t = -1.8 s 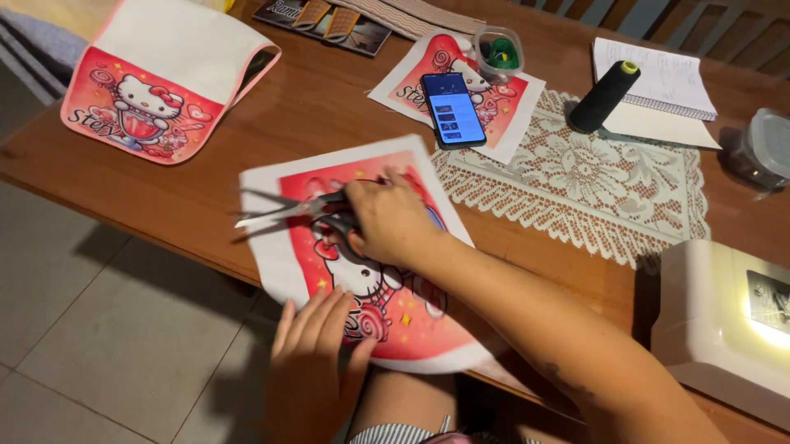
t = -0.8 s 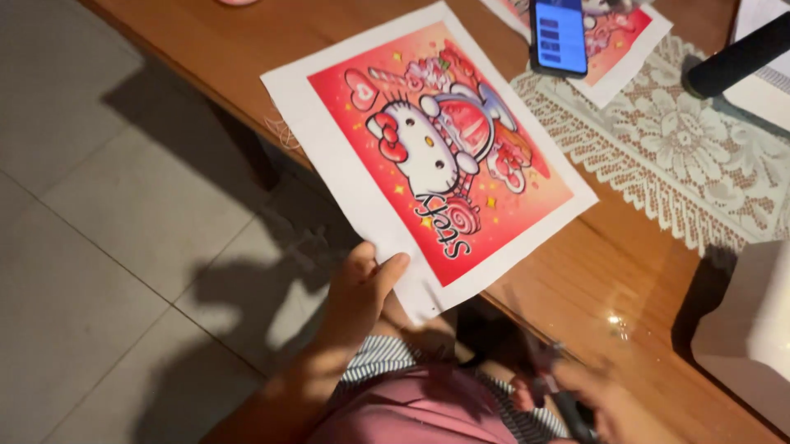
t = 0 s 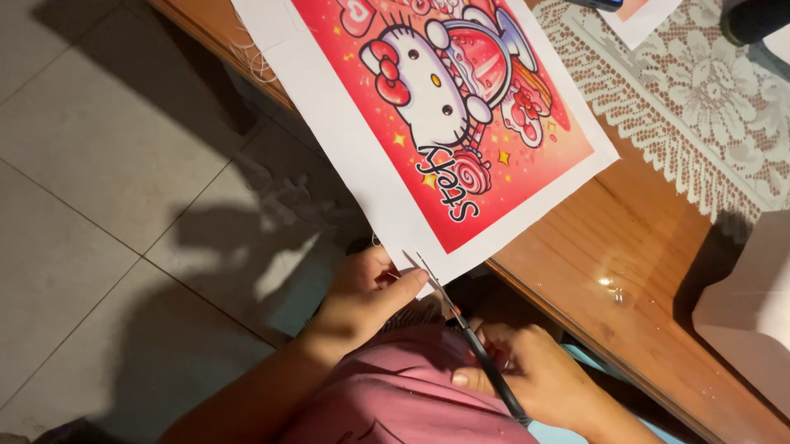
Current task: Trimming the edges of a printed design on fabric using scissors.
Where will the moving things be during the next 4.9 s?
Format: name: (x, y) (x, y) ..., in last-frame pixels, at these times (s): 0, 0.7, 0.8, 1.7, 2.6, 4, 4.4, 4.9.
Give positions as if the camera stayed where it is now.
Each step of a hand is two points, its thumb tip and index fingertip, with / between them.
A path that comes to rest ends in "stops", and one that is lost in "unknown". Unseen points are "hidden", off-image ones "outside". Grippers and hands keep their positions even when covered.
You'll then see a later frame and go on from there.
black-handled scissors: (454, 316) (456, 317) (457, 317) (458, 318) (454, 310) (444, 289) (442, 275) (441, 268)
left hand: (425, 275)/(439, 258) (429, 281)/(438, 277) (429, 282)/(439, 276) (433, 286)/(427, 302) (429, 285)/(436, 277) (434, 291)/(444, 287) (433, 293)/(427, 298) (413, 255)/(421, 254)
right hand: (451, 376)/(480, 370) (451, 380)/(487, 377) (449, 379)/(485, 378) (452, 379)/(493, 379) (448, 368)/(494, 380) (439, 345)/(474, 353) (439, 335)/(481, 337) (439, 326)/(481, 335)

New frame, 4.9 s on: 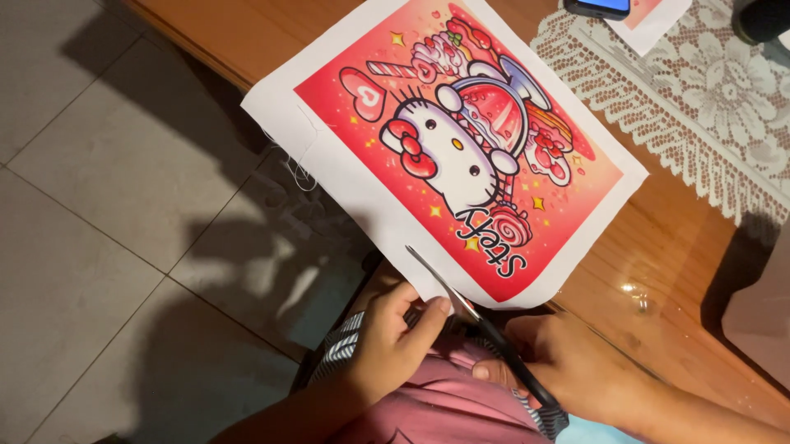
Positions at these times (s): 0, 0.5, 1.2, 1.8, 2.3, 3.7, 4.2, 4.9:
black-handled scissors: (472, 311) (467, 307) (464, 302) (452, 297) (445, 289) (435, 280) (431, 276) (417, 268)
left hand: (445, 303)/(452, 300) (448, 306)/(455, 300) (449, 307)/(458, 307) (443, 313)/(456, 306) (456, 311)/(454, 317) (376, 246)/(378, 255) (378, 249)/(388, 238) (382, 253)/(390, 238)
right hand: (474, 373)/(516, 380) (469, 367)/(517, 373) (463, 362)/(513, 372) (453, 358)/(498, 365) (448, 347)/(486, 353) (434, 339)/(487, 336) (469, 326)/(486, 330) (421, 327)/(471, 332)

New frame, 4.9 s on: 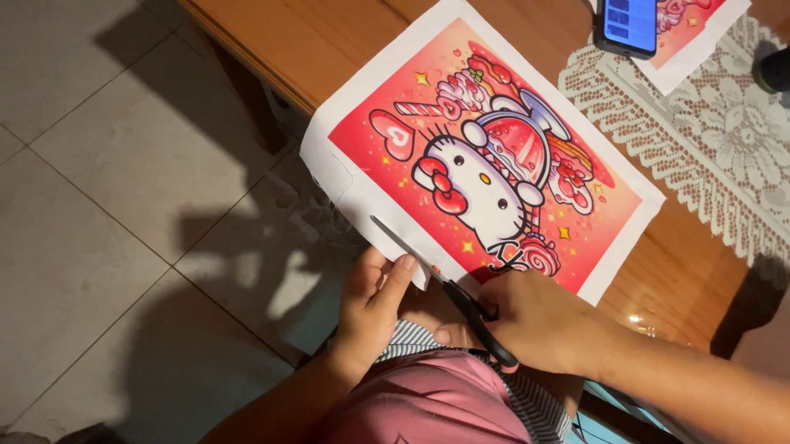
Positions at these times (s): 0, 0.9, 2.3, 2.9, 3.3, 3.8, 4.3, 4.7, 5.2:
black-handled scissors: (441, 276) (427, 264) (401, 241) (392, 237) (382, 228) (371, 221) (361, 220) (355, 216) (346, 204)
left hand: (408, 259)/(415, 246) (409, 263)/(415, 255) (408, 289)/(422, 261) (407, 282)/(414, 272) (409, 274)/(411, 269) (412, 271)/(409, 289) (413, 272)/(430, 293) (418, 276)/(435, 294) (418, 277)/(431, 282)
right hand: (441, 334)/(490, 344) (430, 319)/(481, 332) (456, 290)/(458, 307) (443, 277)/(454, 296) (431, 272)/(442, 290) (416, 265)/(430, 285) (419, 262)/(425, 283) (400, 263)/(416, 284) (337, 266)/(410, 273)

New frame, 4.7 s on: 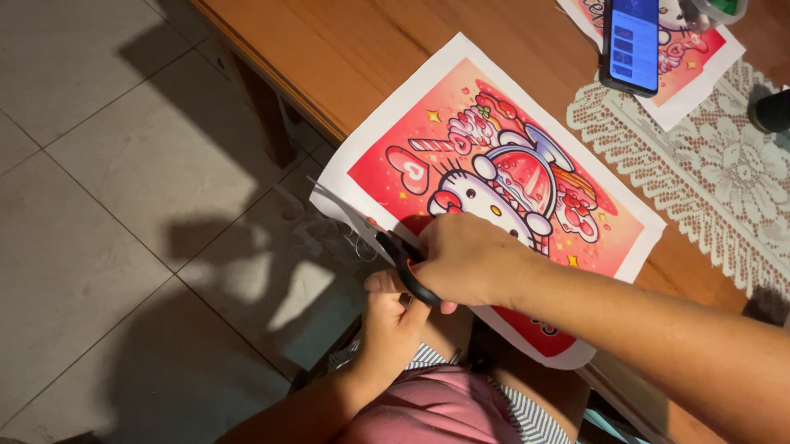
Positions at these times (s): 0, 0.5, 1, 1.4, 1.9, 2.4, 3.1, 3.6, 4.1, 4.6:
black-handled scissors: (374, 231) (367, 219) (359, 214) (353, 218) (431, 215) (728, 116) (655, 307) (615, 305) stops
Hello Kitty printed fabric with white border: (495, 202) (498, 202) (500, 205) (503, 206) (532, 201) (544, 169) (557, 185) (548, 184) (545, 190) (529, 184)
left hand: (431, 291)/(446, 309) (429, 291)/(442, 296) (435, 286)/(432, 281) (435, 290)/(429, 284) (331, 235)/(332, 231) (551, 344)/(549, 282) (627, 314)/(608, 303) (623, 291)/(611, 295) (631, 293)/(590, 309) (592, 298)/(587, 293)
right hand: (416, 277)/(431, 298) (356, 278)/(426, 288) (368, 266)/(421, 275) (350, 275)/(411, 270) (484, 259)/(496, 228) (660, 150)/(664, 138) (644, 358)/(674, 315) (609, 359)/(649, 329) (606, 358)/(654, 333) (615, 353)/(669, 341)

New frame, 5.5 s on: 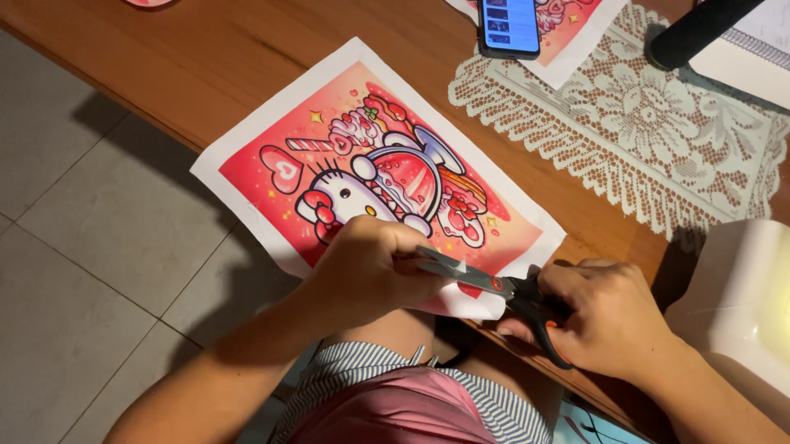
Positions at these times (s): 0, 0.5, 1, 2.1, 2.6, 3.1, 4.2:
black-handled scissors: (500, 286) (502, 284) (533, 255) (484, 345) (484, 330) (519, 279) (437, 236)
Hello Kitty printed fabric with white border: (375, 191) (376, 193) (386, 197) (369, 162) (332, 115) (332, 127) (330, 128)
left hand: (441, 282)/(425, 288) (444, 275)/(405, 287) (467, 275)/(458, 279) (326, 259)/(339, 197) (389, 164)/(343, 117) (372, 276)/(392, 233) (385, 230)/(387, 233)
right hand: (505, 331)/(562, 311) (510, 334)/(561, 308) (519, 311)/(564, 283) (546, 322)/(546, 303) (522, 321)/(529, 291) (558, 295)/(553, 268) (438, 289)/(481, 254)

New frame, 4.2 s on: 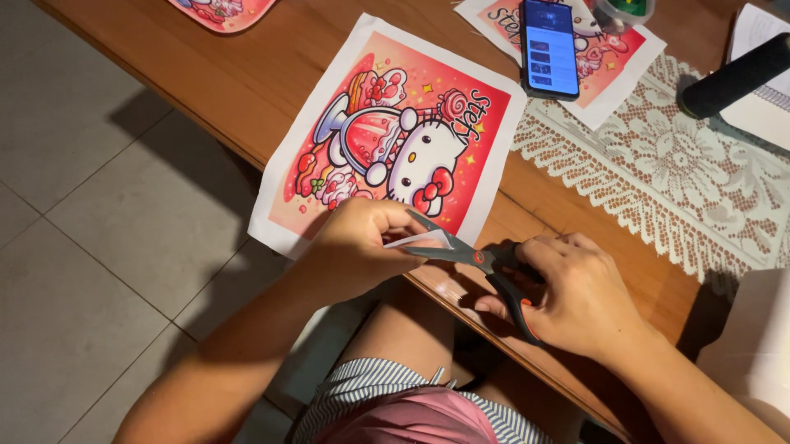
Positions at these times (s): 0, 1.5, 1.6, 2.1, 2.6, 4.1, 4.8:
black-handled scissors: (479, 258) (488, 265) (488, 265) (487, 270) (480, 273) (477, 376) (676, 243)
Hello Kitty printed fabric with white border: (393, 150) (398, 170) (398, 169) (399, 171) (400, 173) (380, 158) (397, 161)
left hand: (441, 249)/(439, 252) (427, 252)/(407, 257) (429, 254)/(414, 253) (433, 266)/(406, 265) (441, 282)/(433, 268) (479, 158)/(439, 113) (436, 312)/(459, 295)
right hand: (479, 310)/(521, 278) (497, 306)/(549, 298) (496, 309)/(548, 297) (498, 313)/(545, 296) (494, 315)/(544, 294) (531, 366)/(542, 336) (640, 284)/(697, 297)

